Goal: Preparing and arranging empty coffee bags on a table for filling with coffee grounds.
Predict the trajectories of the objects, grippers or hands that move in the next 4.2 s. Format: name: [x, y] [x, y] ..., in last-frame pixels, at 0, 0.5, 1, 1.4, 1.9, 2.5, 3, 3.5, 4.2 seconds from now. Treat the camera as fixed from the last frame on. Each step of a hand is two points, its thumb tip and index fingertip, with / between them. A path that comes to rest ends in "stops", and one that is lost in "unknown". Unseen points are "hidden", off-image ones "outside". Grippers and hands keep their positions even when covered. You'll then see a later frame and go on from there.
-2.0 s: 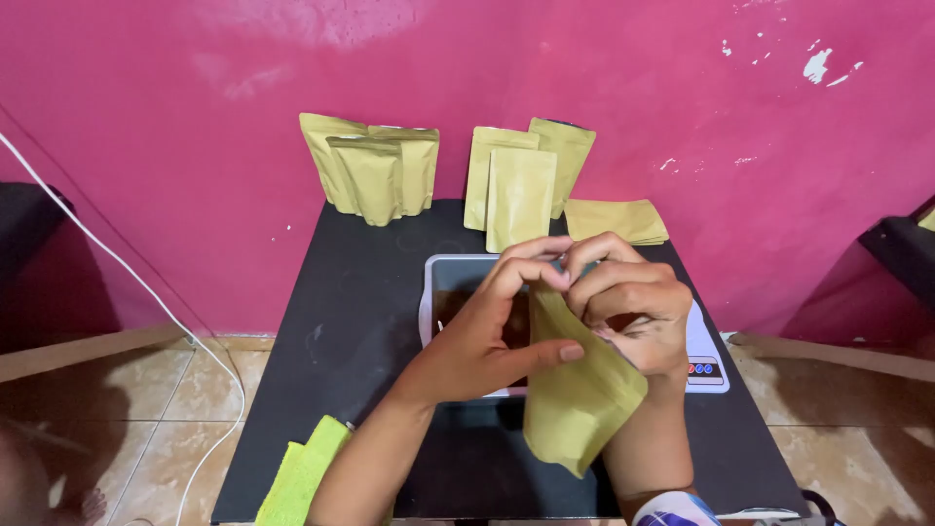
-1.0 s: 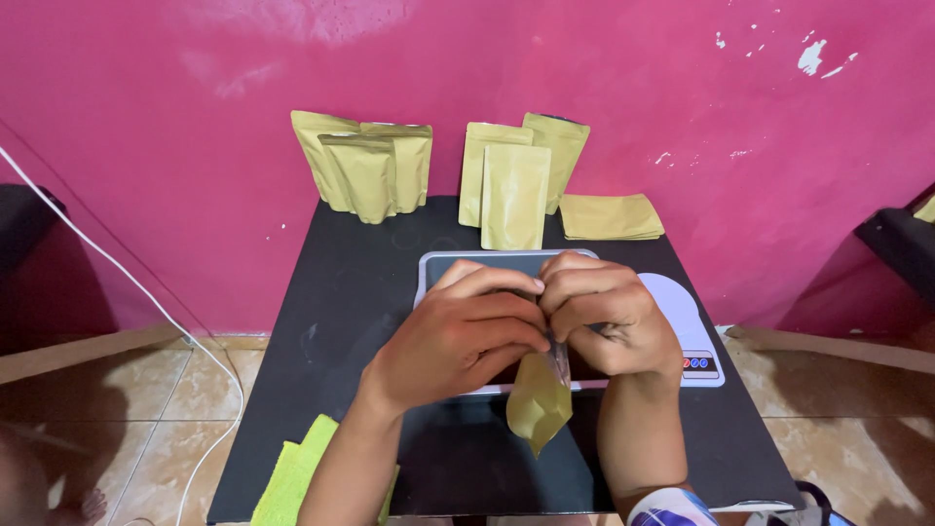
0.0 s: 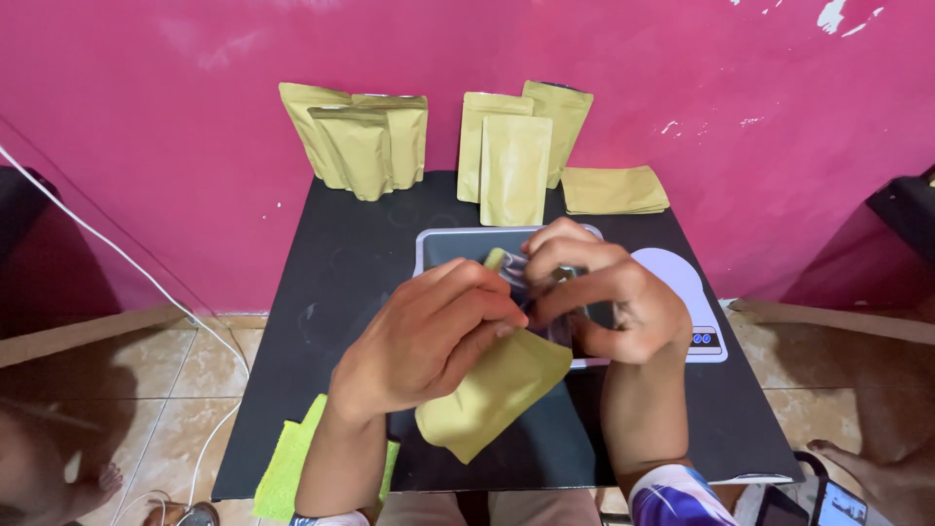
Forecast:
yellow kraft coffee pouch: [494, 380] [477, 329] [497, 231] [603, 218] [579, 268] [549, 271] [525, 247] [518, 237] [518, 230]
left hand: [507, 320]/[518, 318] [451, 302]/[459, 290] [422, 226]/[428, 225] [484, 231]/[457, 211] [494, 266]/[493, 235] [522, 308]/[519, 269] [525, 278]/[510, 242] [516, 268]/[498, 249] [520, 259]/[496, 236]
right hand: [576, 318]/[534, 328] [550, 386]/[516, 211] [564, 310]/[536, 213] [661, 228]/[720, 160] [598, 261]/[610, 223] [543, 277]/[553, 234] [500, 258]/[527, 209] [484, 248]/[514, 193] [520, 245]/[543, 187]

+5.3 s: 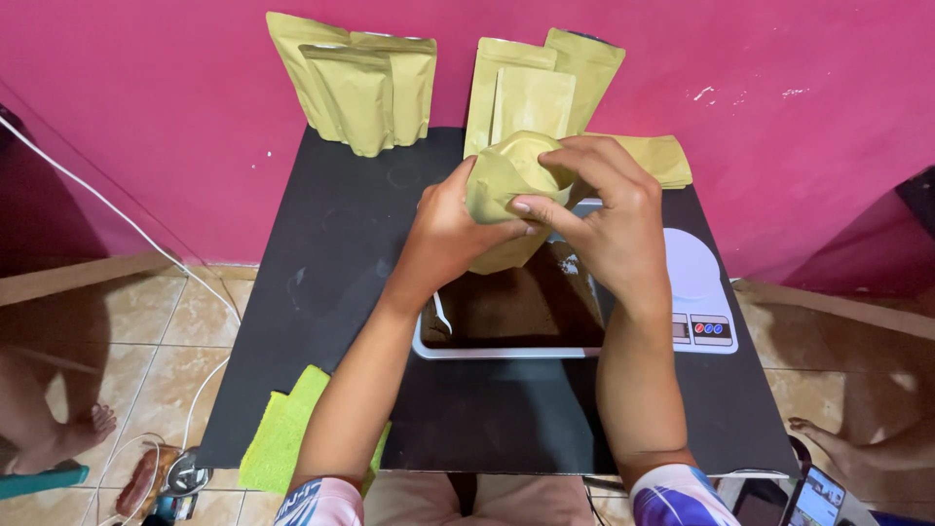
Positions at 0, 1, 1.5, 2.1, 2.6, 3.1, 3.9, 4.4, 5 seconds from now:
yellow kraft coffee pouch: [511, 197] [517, 194] [521, 208] [525, 209] [533, 211] [541, 188] [553, 169] [556, 188] [587, 172]
left hand: [535, 225]/[512, 181] [551, 210]/[504, 158] [481, 157]/[475, 141] [492, 165]/[488, 158] [494, 167]/[490, 159] [502, 176]/[497, 168] [493, 161]/[488, 156] [509, 175]/[505, 169] [495, 241]/[502, 187]
right hand: [515, 199]/[543, 166] [563, 192]/[562, 183] [580, 200]/[578, 196] [602, 181]/[602, 181] [613, 177]/[611, 179] [646, 150]/[641, 148] [611, 174]/[612, 176] [610, 179]/[642, 104] [668, 157]/[687, 132]

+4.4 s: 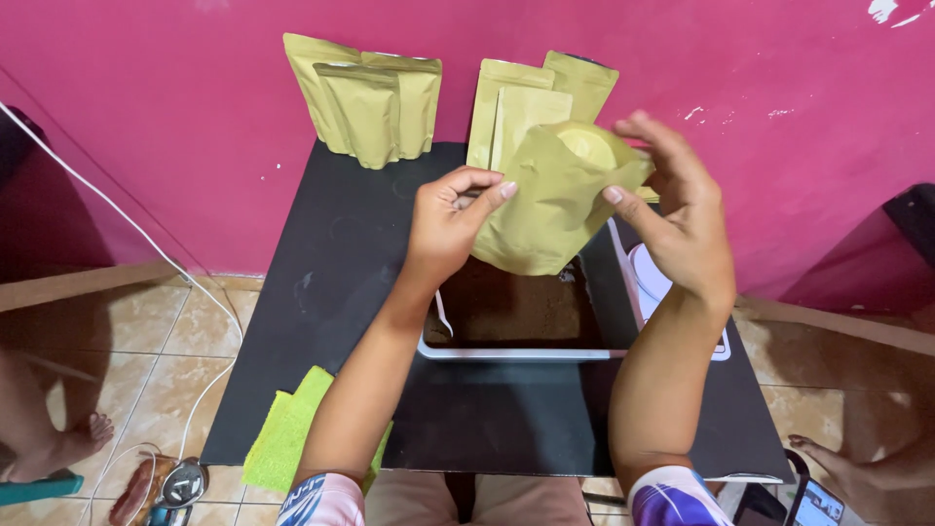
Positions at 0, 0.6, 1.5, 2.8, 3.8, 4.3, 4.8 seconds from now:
yellow kraft coffee pouch: [555, 199] [584, 184] [608, 178] [573, 219] [555, 195] [539, 229] [544, 233]
left hand: [510, 186]/[507, 181] [497, 248]/[504, 198] [503, 225]/[502, 231] [516, 217]/[515, 210] [495, 204]/[489, 196] [497, 195]/[491, 181] [506, 205]/[503, 200]
right hand: [605, 190]/[633, 121] [659, 170]/[677, 147] [711, 163]/[713, 152] [623, 205]/[629, 164] [596, 217]/[606, 215] [594, 227]/[602, 221] [593, 216]/[598, 213]

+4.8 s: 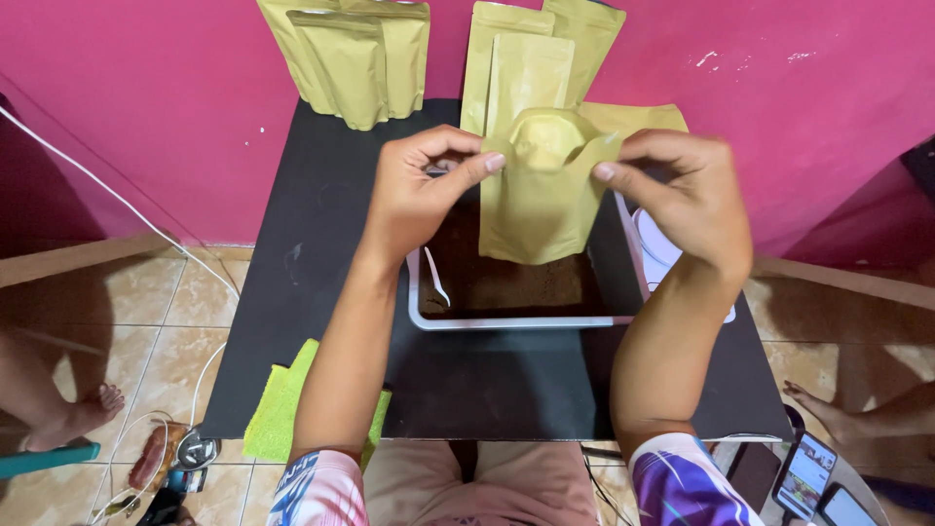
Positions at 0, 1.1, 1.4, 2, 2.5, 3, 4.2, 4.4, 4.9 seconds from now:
yellow kraft coffee pouch: [541, 190] [538, 197] [538, 211] [562, 197] [568, 193] [584, 166] [552, 161] [534, 144] [508, 117]
left hand: [499, 160]/[495, 154] [508, 165]/[500, 183] [529, 178]/[528, 164] [540, 191]/[521, 209] [536, 204]/[522, 206] [521, 227]/[487, 219] [517, 164]/[514, 145] [510, 142]/[499, 133] [452, 120]/[405, 85]
right hand: [594, 171]/[599, 167] [605, 170]/[615, 138] [573, 190]/[578, 166] [594, 153]/[602, 148] [595, 155]/[613, 146] [625, 135]/[653, 114] [570, 194]/[611, 100] [565, 192]/[588, 159] [598, 160]/[612, 119]

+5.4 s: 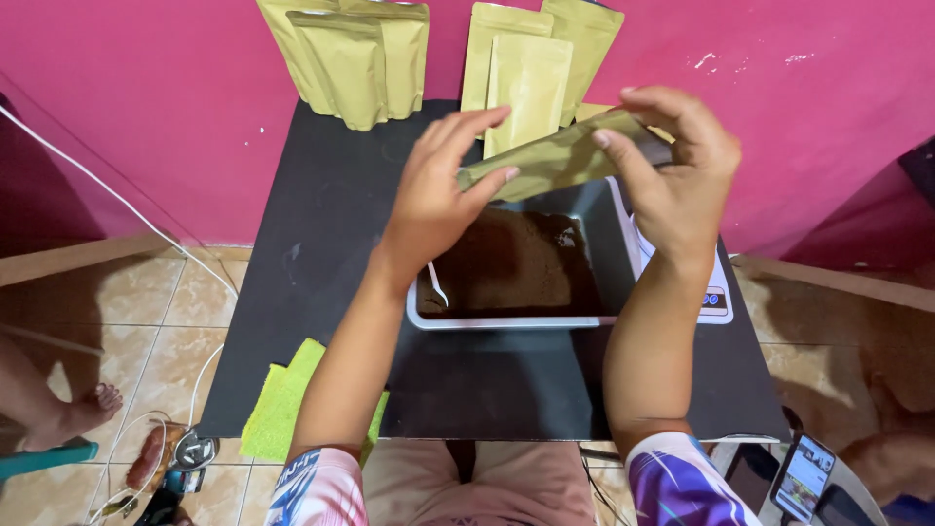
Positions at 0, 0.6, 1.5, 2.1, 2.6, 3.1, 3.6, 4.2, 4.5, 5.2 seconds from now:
yellow kraft coffee pouch: [562, 158] [502, 76] [542, 103] [543, 101] [566, 93] stops
yellow kraft coffee pouch: [342, 70] [342, 70] [342, 70] [342, 70] [342, 70] [342, 70] [352, 69] [301, 58] [348, 113] [591, 394]
left hand: [512, 167]/[509, 112] [450, 110]/[431, 121] [490, 127]/[458, 105] [503, 112]/[472, 102] [373, 27]/outside [340, 57]/[307, 6] [335, 53]/[319, 19] outside unknown
right hand: [596, 129]/[628, 98] [871, 150]/outside outside outside outside outside outside outside outside [610, 342]/[587, 358]

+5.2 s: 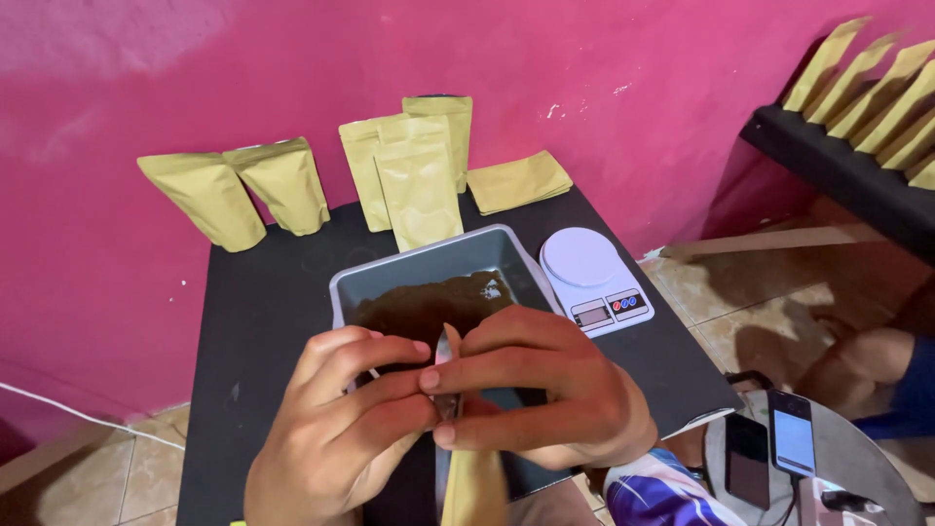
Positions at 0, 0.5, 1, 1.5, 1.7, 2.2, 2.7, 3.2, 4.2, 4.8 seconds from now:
yellow kraft coffee pouch: [467, 453] [447, 439] [452, 490] [474, 480] [456, 497] [454, 501] [453, 505] [451, 509] [450, 514] [413, 465]
left hand: [433, 415]/[430, 406] [424, 393]/[421, 396] [440, 435]/[432, 435] [440, 438]/[416, 437] [432, 462]/[389, 467] [427, 483]/[366, 496] [425, 477]/[393, 491] [426, 466]/[387, 482] [417, 476]/[370, 488] [393, 466]/[379, 454]
right hand: [455, 405]/[437, 428] [460, 391]/[459, 408] [482, 426]/[474, 441] [465, 421]/[472, 439] [461, 456]/[475, 457] [456, 487]/[474, 479] [448, 487]/[465, 479] [442, 482]/[476, 468] [436, 492]/[461, 477] [459, 398]/[476, 402]

